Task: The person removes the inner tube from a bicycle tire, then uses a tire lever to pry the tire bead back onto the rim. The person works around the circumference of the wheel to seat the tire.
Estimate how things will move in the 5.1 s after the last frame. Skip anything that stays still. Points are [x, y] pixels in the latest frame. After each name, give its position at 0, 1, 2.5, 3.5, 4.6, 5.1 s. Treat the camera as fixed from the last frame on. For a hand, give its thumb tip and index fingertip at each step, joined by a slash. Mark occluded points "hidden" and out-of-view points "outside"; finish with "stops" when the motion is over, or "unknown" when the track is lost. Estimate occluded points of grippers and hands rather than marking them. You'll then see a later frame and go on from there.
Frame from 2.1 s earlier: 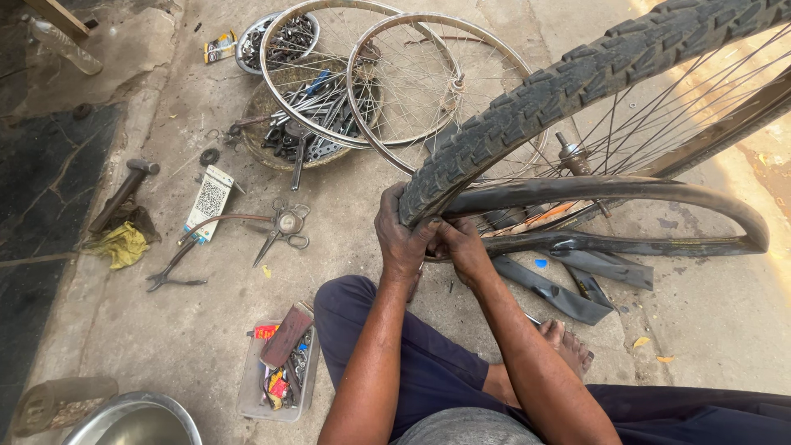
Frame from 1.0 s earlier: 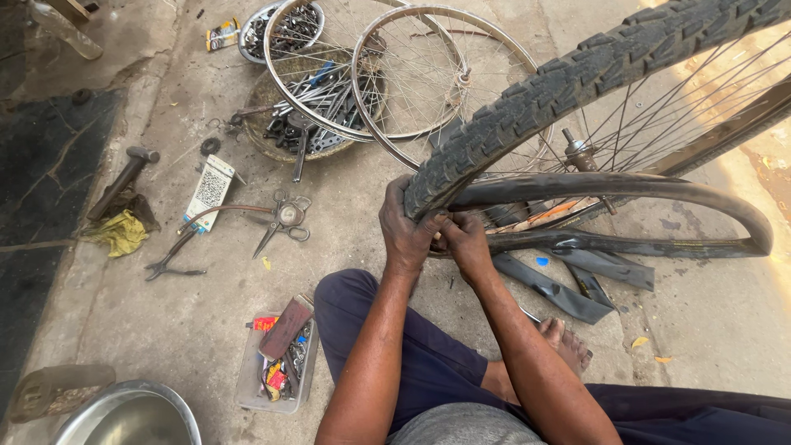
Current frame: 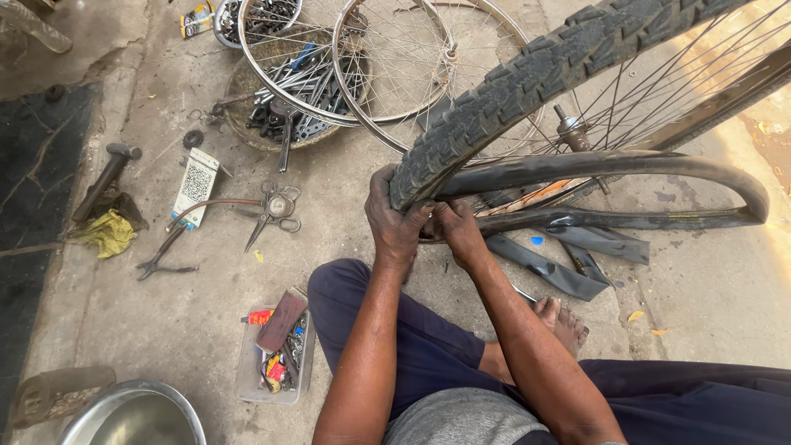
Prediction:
bicycle wheel with knobby tire: [572, 131] [559, 139] [549, 137] [550, 129] [544, 113] [540, 115]
black inner tube: [612, 164] [598, 226] [594, 229] [608, 229] [619, 214] [627, 209]
left hand: [431, 208]/[403, 169] [402, 209]/[365, 158] [400, 215]/[356, 170] [410, 209]/[359, 163] [472, 67]/[452, 10] unknown
right hand: [435, 199]/[427, 211] [453, 241]/[455, 226] [455, 251]/[455, 244] [465, 262]/[470, 246] [416, 222]/[424, 208] [458, 217]/[463, 200]

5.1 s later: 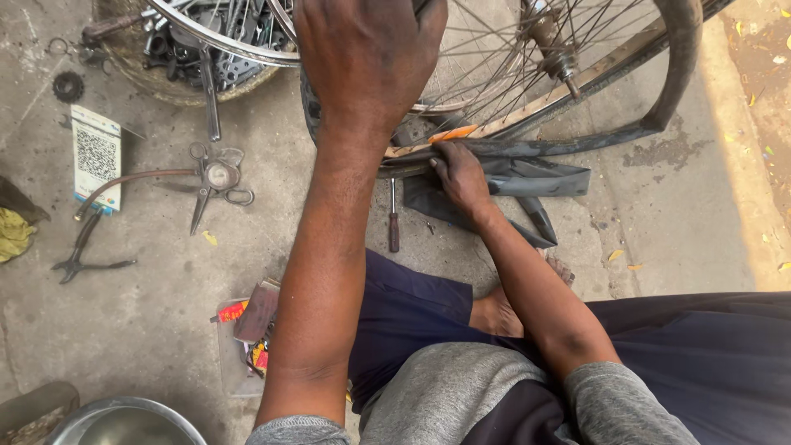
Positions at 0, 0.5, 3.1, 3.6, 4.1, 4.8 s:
bicycle wheel with knobby tire: [542, 45] [539, 47] [588, 36] [576, 41] [484, 111] [555, 55]
black inner tube: [612, 136] [606, 143] [669, 137] [643, 144] [601, 192] [627, 168]
flat creased black inner tube: [519, 192] [519, 192] hidden [732, 246] outside [101, 207]
right hand: [434, 165]/[437, 145] [436, 177]/[433, 176] unknown

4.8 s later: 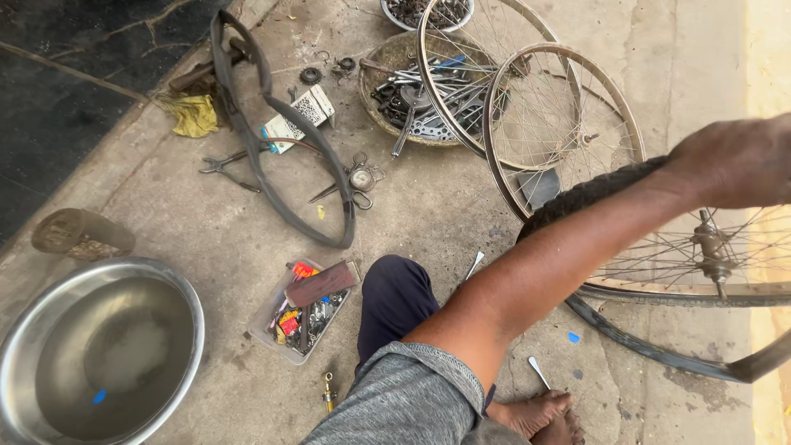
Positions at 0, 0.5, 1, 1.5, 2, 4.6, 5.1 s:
bicycle wheel with knobby tire: [712, 250] [718, 238] [743, 242] [747, 246] [749, 247] hidden [750, 266]
black inner tube: [739, 370] [774, 344] [772, 357] [760, 357] [754, 350] [699, 355] [695, 359]
left hand: outside outside [775, 171]/[760, 134] [760, 180]/[745, 136] [756, 189]/[744, 147] unknown
right hand: [660, 156]/[677, 88] [573, 267]/[575, 245] [545, 295]/[573, 274] [554, 288]/[560, 278] [547, 294]/[543, 285] [534, 307]/[528, 296] [524, 312]/[529, 288]

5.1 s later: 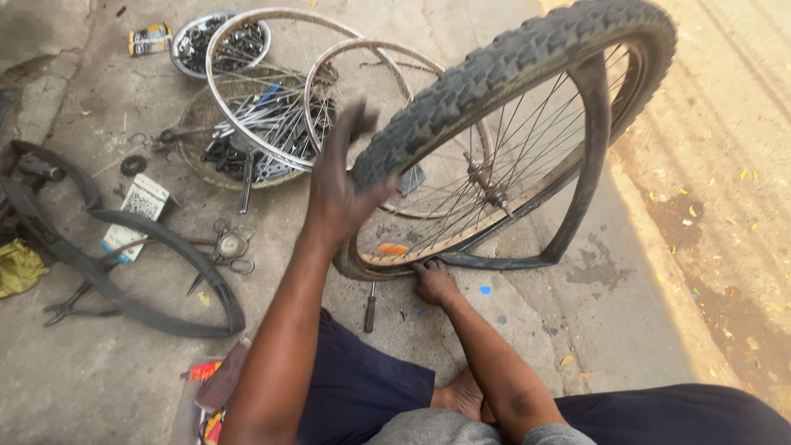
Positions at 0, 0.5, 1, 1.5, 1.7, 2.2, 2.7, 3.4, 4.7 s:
bicycle wheel with knobby tire: [489, 188] [491, 163] [489, 157] [494, 159] [490, 154] [491, 156] [495, 163] [506, 172] [527, 159]
black inner tube: [551, 255] [526, 242] [535, 241] [533, 245] [530, 243] [530, 245] [529, 246] [527, 248] [535, 249]
left hand: [395, 185]/[349, 115] [431, 142]/[392, 132] [451, 96]/[406, 83] [447, 94]/[406, 85] [443, 82]/[404, 74] [445, 86]/[404, 78] [458, 114]/[414, 85] [476, 140]/[436, 77] [481, 120]/[463, 46]
right hand: [417, 287]/[413, 263] [379, 287]/[372, 253] [420, 264]/[424, 243] [418, 256]/[418, 243] [417, 254]/[418, 244] [410, 261]/[406, 254] [386, 273]/[390, 257] [382, 275]/[384, 264] [411, 264]/[427, 237]

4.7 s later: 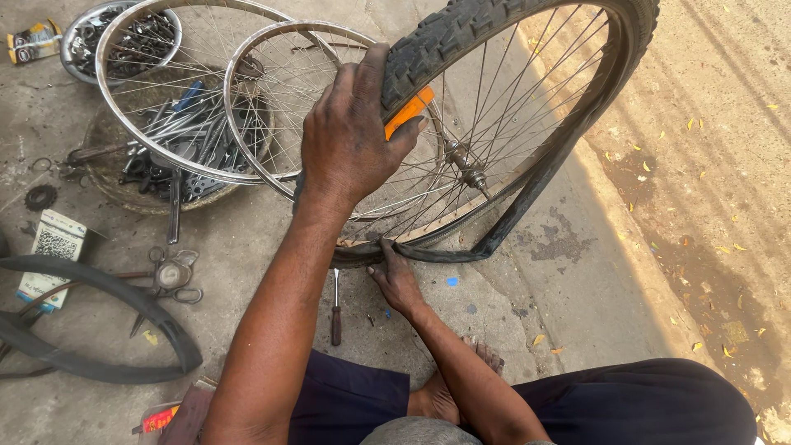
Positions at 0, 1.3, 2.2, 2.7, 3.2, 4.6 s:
bicycle wheel with knobby tire: [466, 166] [464, 179] [463, 185] [465, 192] [459, 178] [443, 183]
black inner tube: [494, 240] [503, 242] [501, 234] [501, 230] [491, 224] [479, 218]
left hand: [415, 125]/[379, 47] [404, 143]/[361, 78] [380, 151]/[325, 94] [395, 179]/[336, 105] [320, 251]/[296, 238] [328, 129]/[273, 109]
right hand: [371, 270]/[385, 238] [369, 289]/[384, 254] [384, 295]/[374, 270] [381, 280]/[386, 262] [399, 284]/[420, 256] [342, 294]/[361, 249]

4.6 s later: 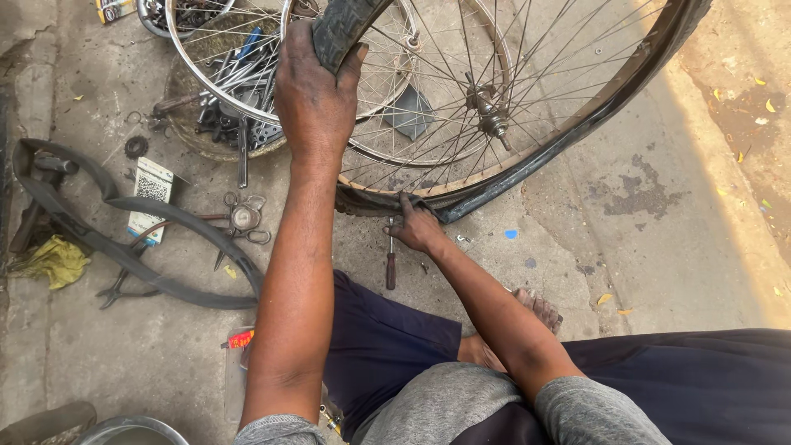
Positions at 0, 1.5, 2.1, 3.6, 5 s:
bicycle wheel with knobby tire: [487, 111] [489, 102] [485, 99] [473, 102] [479, 113]
black inner tube: [534, 162] [555, 141] [546, 136] [534, 143] [543, 144]
left hand: [368, 52]/[315, 30] [387, 36]/[329, 7] [403, 41]/outside [383, 63]/[330, 22] [397, 89]/[365, 49]
right hand: [387, 233]/[407, 191] [425, 145]/[468, 141] [437, 137]/[454, 136] [384, 221]/[385, 203] [361, 223]/[363, 200]

